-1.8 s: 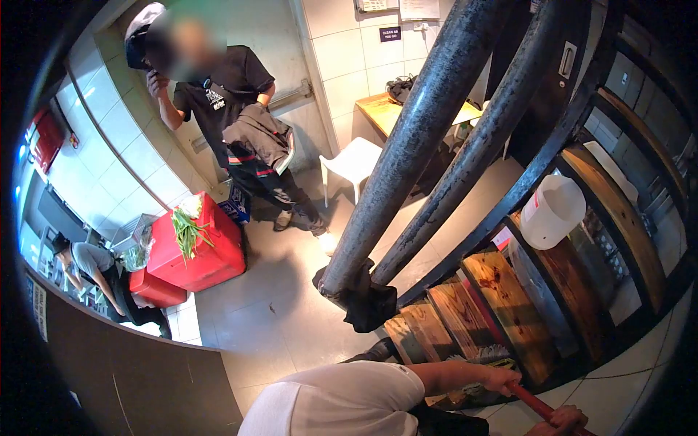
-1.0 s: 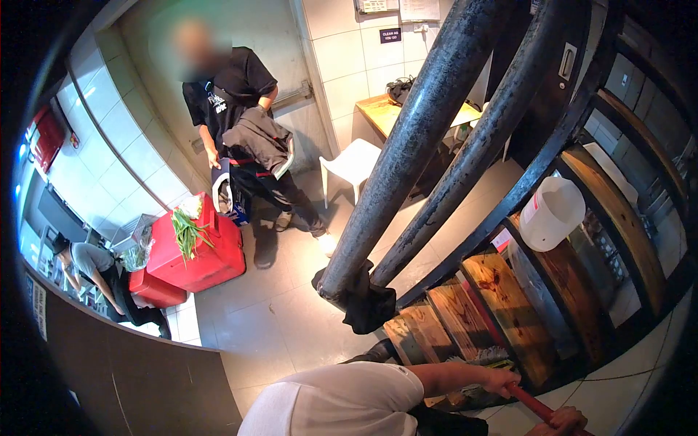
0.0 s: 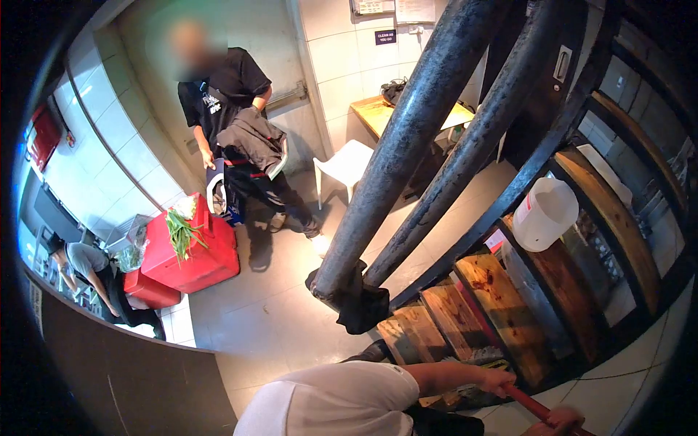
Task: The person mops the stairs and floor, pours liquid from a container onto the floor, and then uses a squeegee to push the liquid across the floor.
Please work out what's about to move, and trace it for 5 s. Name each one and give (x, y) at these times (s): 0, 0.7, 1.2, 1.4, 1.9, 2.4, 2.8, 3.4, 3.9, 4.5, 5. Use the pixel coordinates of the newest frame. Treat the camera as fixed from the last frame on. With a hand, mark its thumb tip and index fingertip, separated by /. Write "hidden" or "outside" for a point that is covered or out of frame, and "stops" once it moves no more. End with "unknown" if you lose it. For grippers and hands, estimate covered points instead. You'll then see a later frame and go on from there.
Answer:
left hand: (501, 397)/(507, 388) (501, 397)/(506, 388) (499, 398)/(506, 388) (500, 398)/(507, 388) (500, 398)/(507, 387) (422, 387)/(437, 379) (496, 399)/(516, 377) (505, 394)/(510, 389) stops
right hand: (570, 418)/(559, 419) (581, 408)/(566, 415) (576, 417)/(563, 423) (576, 419)/(562, 424) (571, 422)/(553, 425) (581, 411)/(570, 411) (581, 412)/(561, 416) (574, 417)/(559, 419) stops

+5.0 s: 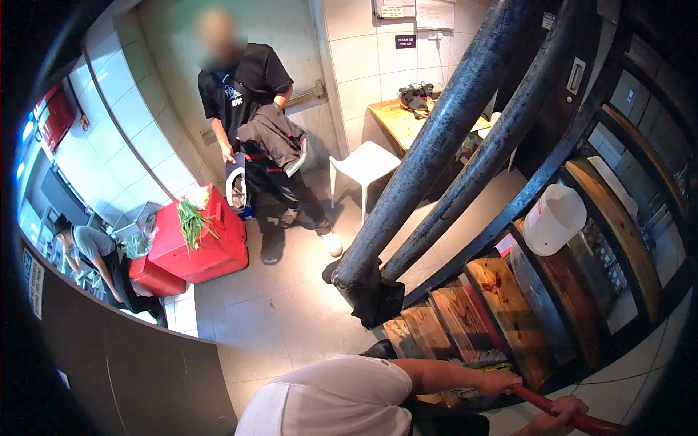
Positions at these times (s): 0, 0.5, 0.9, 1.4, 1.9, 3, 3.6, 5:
string mop with red handle and yellow clamp: (534, 399) (536, 400) (537, 400) (538, 399) (540, 403) (529, 408) (501, 347) (495, 322)
left hand: (507, 394)/(515, 388) (507, 392)/(514, 388) (508, 393)/(516, 389) (508, 393)/(515, 388) (511, 394)/(517, 391) (504, 397)/(509, 394) (474, 336)/(477, 328) (467, 319)/(470, 311)
right hand: (578, 407)/(568, 404) (580, 409)/(563, 408) (576, 405)/(567, 409) (582, 406)/(569, 406) (576, 408)/(571, 411) (568, 415)/(558, 421) (539, 346)/(534, 350) (540, 319)/(537, 324)

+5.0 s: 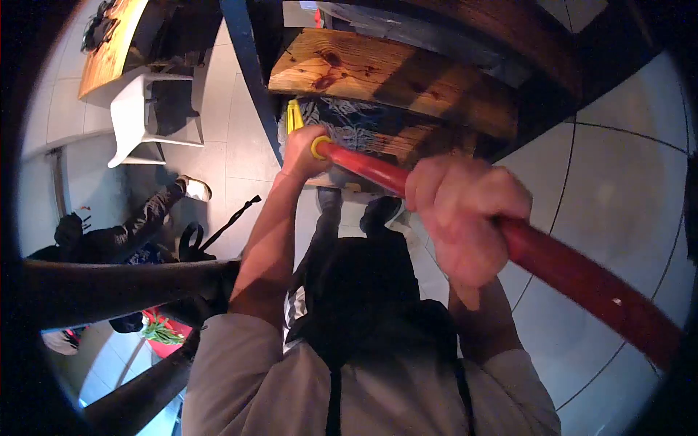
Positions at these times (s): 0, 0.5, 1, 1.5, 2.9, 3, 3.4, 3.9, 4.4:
string mop with red handle and yellow clamp: (376, 171) (532, 207) (526, 218) (389, 180) (386, 237) (407, 275) (489, 375) (508, 376) (511, 351)
left hand: (343, 152)/(335, 142) (482, 183)/(478, 169) (473, 190)/(472, 176) (348, 158)/(338, 146) (356, 186)/(343, 178) (380, 211)/(367, 203) (464, 307)/(459, 301) (488, 318)/(488, 312) (484, 281)/(492, 271)
right hand: (477, 212)/(477, 218) (623, 248)/(614, 258) (613, 277)/(603, 280) (468, 246)/(472, 246) (444, 342)/(445, 342) (462, 398)/(462, 393) outside outside outside

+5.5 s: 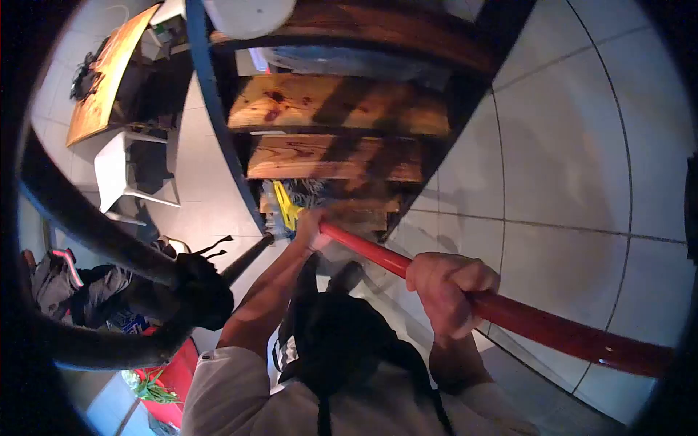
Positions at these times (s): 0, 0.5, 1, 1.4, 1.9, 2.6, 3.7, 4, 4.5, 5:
string mop with red handle and yellow clamp: (371, 252) (481, 257) (369, 255) (387, 249) (480, 263) (376, 268) (448, 400) outside (444, 431) (457, 387)
white translucent plastic container: (251, 14) (251, 14) (251, 14) (251, 14) (251, 14) (251, 14) (251, 14) (251, 14) (251, 14) outside
left hand: (339, 224)/(330, 220) (437, 238)/(432, 230) (338, 229)/(330, 225) (352, 228)/(343, 221) (439, 246)/(435, 235) (344, 240)/(334, 234) (413, 345)/(419, 325) (359, 294)/(337, 257) (251, 99)/(210, 59) outside
right hand: (441, 294)/(454, 295) (542, 293)/(542, 295) (421, 306)/(439, 298) (460, 281)/(470, 283) (557, 297)/(551, 302) (439, 314)/(447, 314) outside outside (480, 425)/(480, 427) (491, 388)/(494, 389)

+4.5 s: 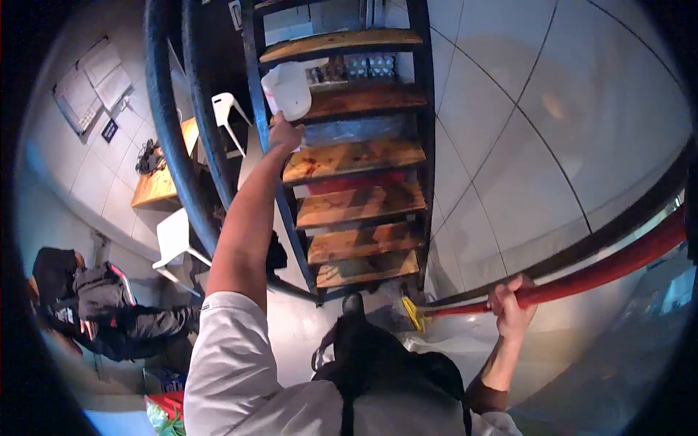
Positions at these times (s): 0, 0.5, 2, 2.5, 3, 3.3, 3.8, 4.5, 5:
string mop with red handle and yellow clamp: (471, 308) (465, 265) (423, 272) (418, 271) (417, 271) (417, 271) (420, 269) (419, 277) (419, 284)
white translucent plastic container: (287, 92) (289, 89) (368, 278) (364, 280) (362, 280) (361, 281) (337, 261) (305, 200) (313, 243)
left hand: (302, 127)/(282, 113) (285, 92)/(279, 88) (366, 285)/(361, 284) (364, 284)/(359, 284) (364, 282)/(360, 282) (364, 285)/(359, 285) (333, 278)/(332, 281) (312, 213)/(307, 215) (316, 264)/(314, 267)
right hand: (504, 283)/(510, 293) (497, 254)/(502, 256) (454, 273)/(456, 275) (443, 271)/(447, 275) (443, 271)/(446, 276) (444, 271)/(447, 275) (440, 269)/(444, 273) (434, 275)/(441, 280) (436, 279)/(439, 281)

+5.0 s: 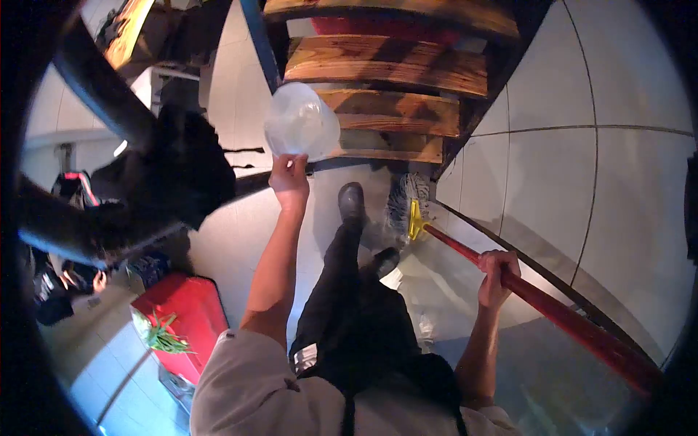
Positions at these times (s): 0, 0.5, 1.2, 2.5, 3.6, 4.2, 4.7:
string mop with red handle and yellow clamp: (464, 251) (435, 230) (463, 281) (502, 279) (506, 254) (473, 247) (482, 248)
white translucent plastic container: (301, 123) (316, 196) (310, 193) stops
left hand: (303, 157)/(298, 161) (318, 211)/(315, 213) (444, 260)/(441, 238) (466, 234)/(469, 227) (460, 215)/(464, 207) (413, 195)/(412, 186) (423, 205)/(429, 197)
right hand: (491, 258)/(493, 261) (503, 276)/(500, 279) (518, 356)/(519, 355) (571, 421)/(562, 420) (596, 409)/(589, 403) (585, 364)/(577, 363) (598, 384)/(587, 389)

